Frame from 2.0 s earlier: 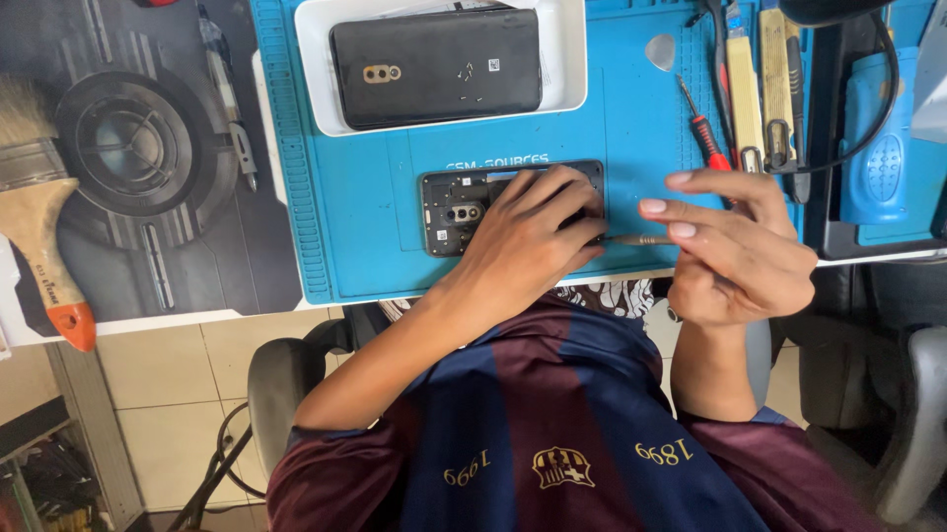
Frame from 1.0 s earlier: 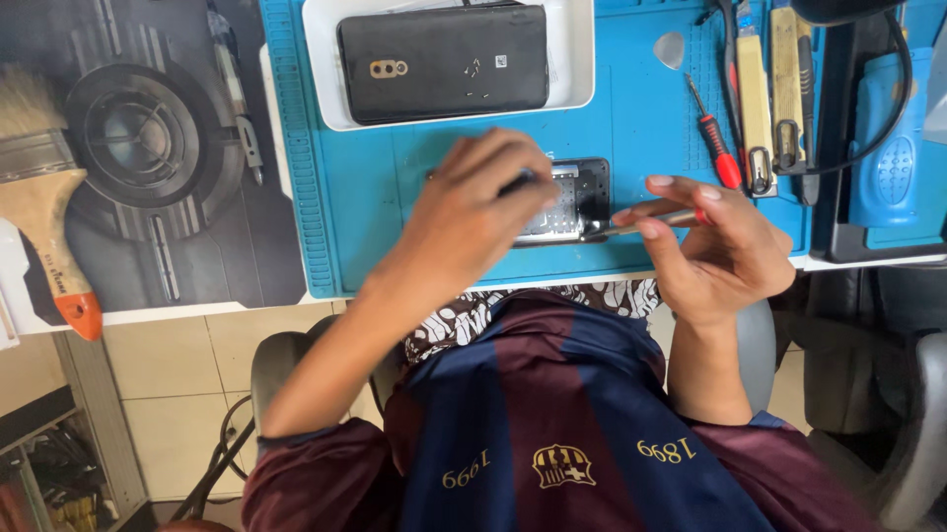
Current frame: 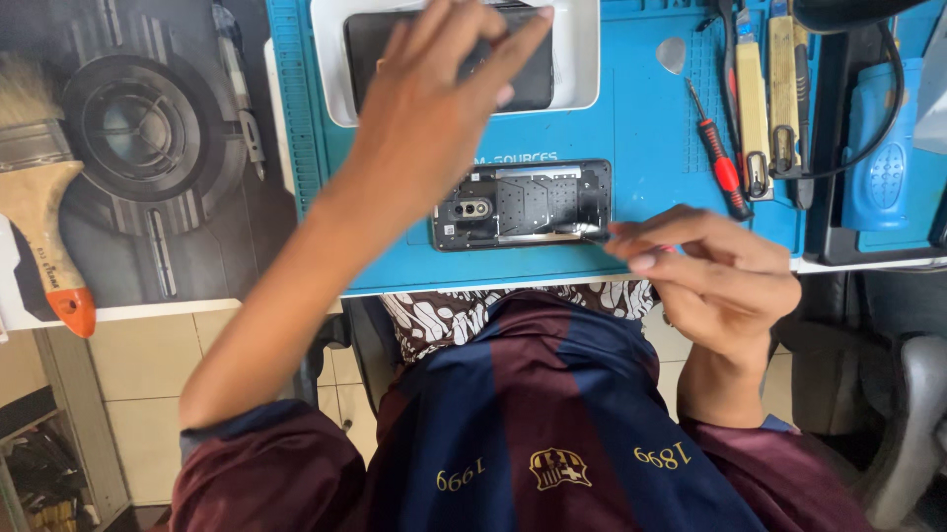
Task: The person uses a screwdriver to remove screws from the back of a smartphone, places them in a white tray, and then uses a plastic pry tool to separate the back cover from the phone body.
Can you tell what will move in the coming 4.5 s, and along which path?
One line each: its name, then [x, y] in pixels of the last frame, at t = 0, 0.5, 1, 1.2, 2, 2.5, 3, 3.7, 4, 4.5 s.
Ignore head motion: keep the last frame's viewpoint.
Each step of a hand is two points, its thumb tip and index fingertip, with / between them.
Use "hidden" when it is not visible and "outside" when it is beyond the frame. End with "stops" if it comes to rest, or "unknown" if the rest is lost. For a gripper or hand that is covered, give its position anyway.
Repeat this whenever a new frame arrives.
metal precision screwdriver with red cap: [629, 239] [627, 234] [622, 235] [627, 233] [638, 241] [632, 238] [643, 230] [662, 205] [554, 209] [525, 231]
left hand: [492, 99]/[530, 34] [567, 260]/[575, 245] [570, 256]/[570, 238] [560, 272]/[564, 260] [377, 55]/[369, 61] [296, 61]/[254, 14] [562, 268]/[565, 228] [500, 202]/[498, 194] [456, 84]/[453, 65] [522, 70]/[520, 59]
right hand: [631, 250]/[638, 248] [644, 231]/[647, 217] [616, 224]/[642, 206] [630, 239]/[643, 208] [650, 225]/[663, 213] [652, 223]/[663, 217] [641, 234]/[684, 198] [664, 203]/[730, 165] [548, 207]/[572, 171] [517, 229]/[531, 203]

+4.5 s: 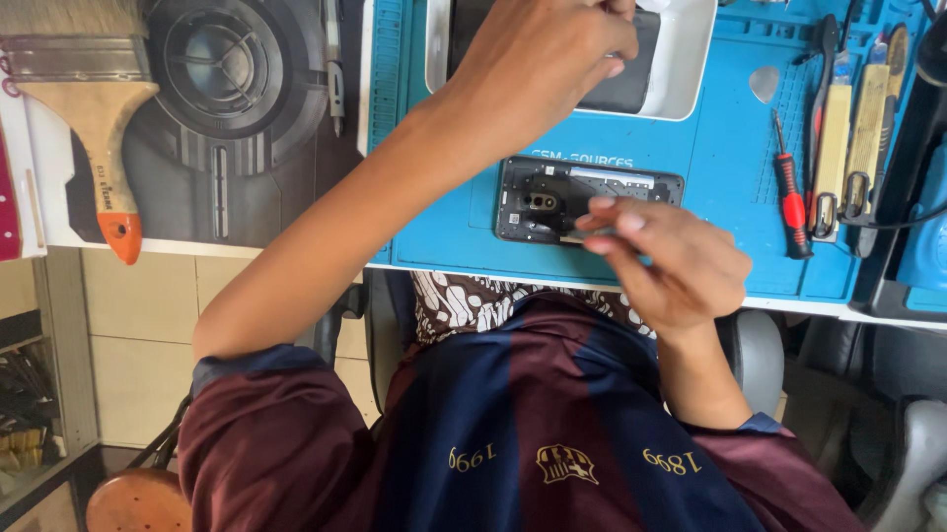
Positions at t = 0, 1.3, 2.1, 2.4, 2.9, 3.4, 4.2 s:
metal precision screwdriver with red cap: [599, 231] [591, 232] [590, 224] [609, 217] [624, 194] [580, 203] [547, 233]
left hand: [614, 71]/[616, 60] [550, 271]/[563, 233] [550, 279]/[558, 237] [553, 278]/[550, 242] [528, 219]/[525, 201] [538, 100]/[528, 89] [518, 146]/[530, 111]
right hand: [586, 228]/[616, 204] [585, 232]/[604, 212] [583, 219]/[613, 181] [593, 223]/[630, 173] [614, 204]/[684, 146] [572, 205]/[604, 156] [550, 249]/[537, 222]

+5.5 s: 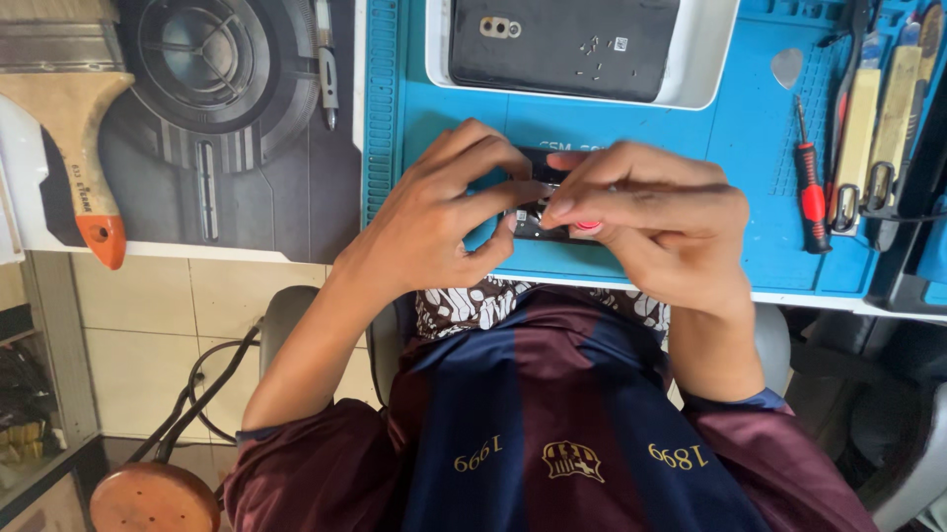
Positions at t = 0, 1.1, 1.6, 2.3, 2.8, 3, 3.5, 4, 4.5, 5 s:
metal precision screwdriver with red cap: [570, 223] [583, 197] [612, 194] [582, 211] [575, 220] [572, 224] [564, 234] [573, 225] [602, 211] [556, 208]
left hand: [511, 216]/[538, 195] [532, 248]/[531, 212] [524, 231]/[508, 217] [511, 146]/[498, 131] [605, 51]/[620, 44] [582, 56]/[608, 41] [516, 243]/[536, 198] [524, 251]/[531, 222] [522, 239]/[511, 225] [474, 150]/[470, 137]
right hand: [556, 213]/[551, 197] [570, 202]/[594, 142] [591, 207]/[645, 139] [566, 218]/[591, 172] [539, 300]/[522, 290] [533, 290]/[547, 243] [565, 241]/[571, 210] [575, 216]/[582, 186] [586, 212]/[641, 166] [546, 208]/[571, 169]

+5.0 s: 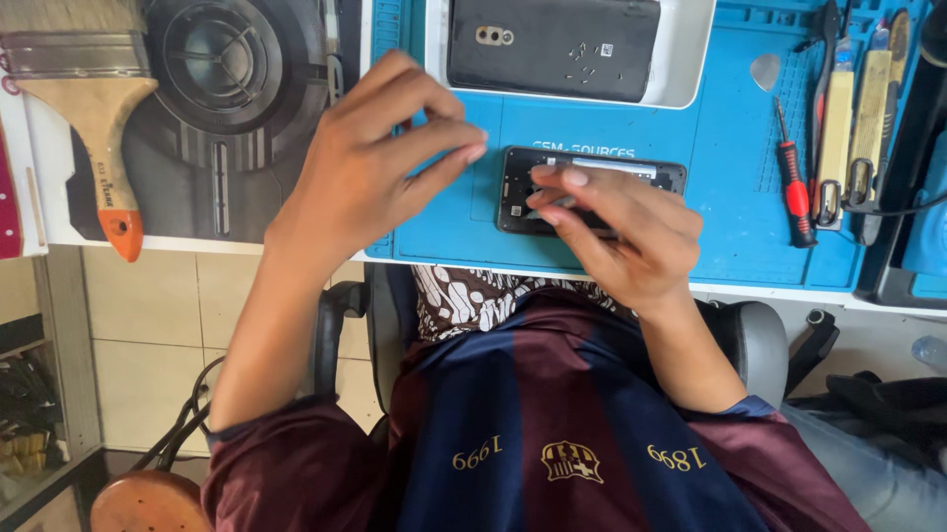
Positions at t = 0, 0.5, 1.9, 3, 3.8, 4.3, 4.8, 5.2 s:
metal precision screwdriver with red cap: [553, 204] hidden [537, 200] [546, 197] [553, 206] [582, 181] [565, 201] [545, 204]
left hand: [477, 152]/[473, 139] [580, 70]/[591, 54] [510, 240]/[514, 196] [510, 240]/[509, 202] [516, 242]/[517, 203] [518, 234]/[517, 210] [475, 195]/[474, 177] [494, 105]/[488, 87]
right hand: [544, 206]/[566, 167] [507, 234]/[504, 205] [518, 199]/[518, 170] [533, 207]/[552, 166] [556, 208]/[566, 180] [577, 187]/[614, 133] [561, 205]/[590, 159] [531, 207]/[555, 171]

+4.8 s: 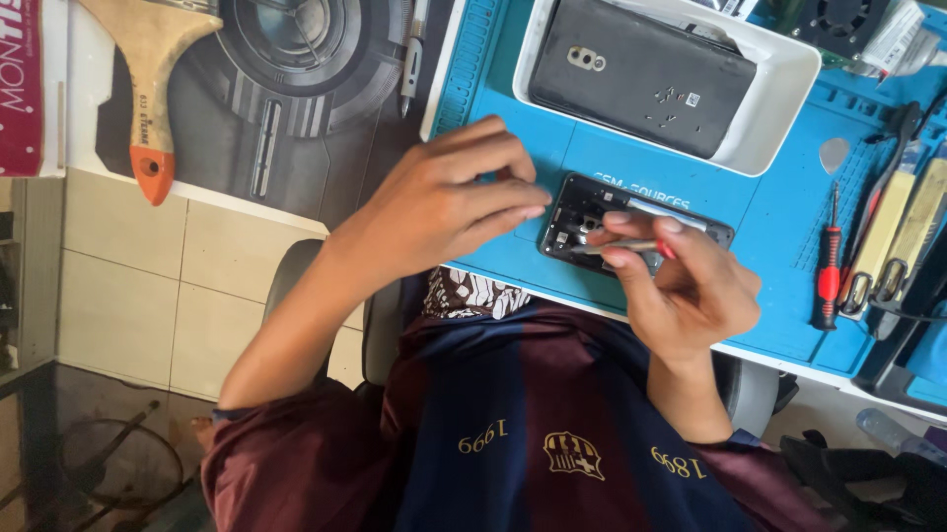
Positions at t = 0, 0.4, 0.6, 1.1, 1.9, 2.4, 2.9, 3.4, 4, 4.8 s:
metal precision screwdriver with red cap: [621, 247] [606, 249] [604, 249] [601, 250] [595, 252] [607, 236] [626, 221] [581, 236] [587, 231] [596, 223]
left hand: [533, 218]/[537, 200] [586, 137]/[587, 119] [650, 116]/[653, 103] [663, 106]/[694, 86] [540, 268]/[548, 231] [545, 265]/[545, 229] [547, 234]/[546, 218] [557, 161]/[553, 146] [657, 105]/[697, 89] [535, 241]/[560, 197]
right hand: [614, 248]/[663, 215] [588, 246]/[629, 221] [550, 314]/[567, 296] [547, 311]/[535, 279] [592, 237]/[600, 217] [590, 241]/[630, 205] [620, 223]/[670, 188] [577, 240]/[596, 219] [545, 275]/[542, 248] [585, 226]/[613, 193]

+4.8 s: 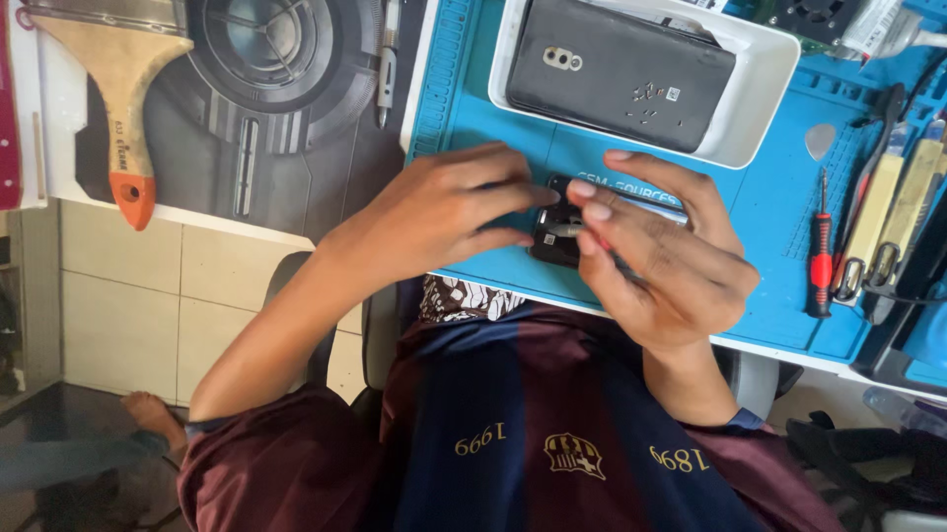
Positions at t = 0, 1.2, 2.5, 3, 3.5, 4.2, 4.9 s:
metal precision screwdriver with red cap: [577, 231] [640, 215] [610, 215] [637, 211] [620, 203] [579, 223] [605, 208]
left hand: [522, 247]/[544, 202] [543, 235]/[533, 221] [536, 251]/[538, 221] [545, 230]/[535, 217] [546, 187]/[523, 170] [648, 111]/[649, 106] [656, 132]/[672, 105]
right hand: [567, 233]/[592, 200] [639, 211]/[704, 163] [603, 214]/[645, 169] [642, 210]/[702, 168] [619, 194]/[665, 158] [591, 227]/[595, 216] [583, 212]/[617, 184]

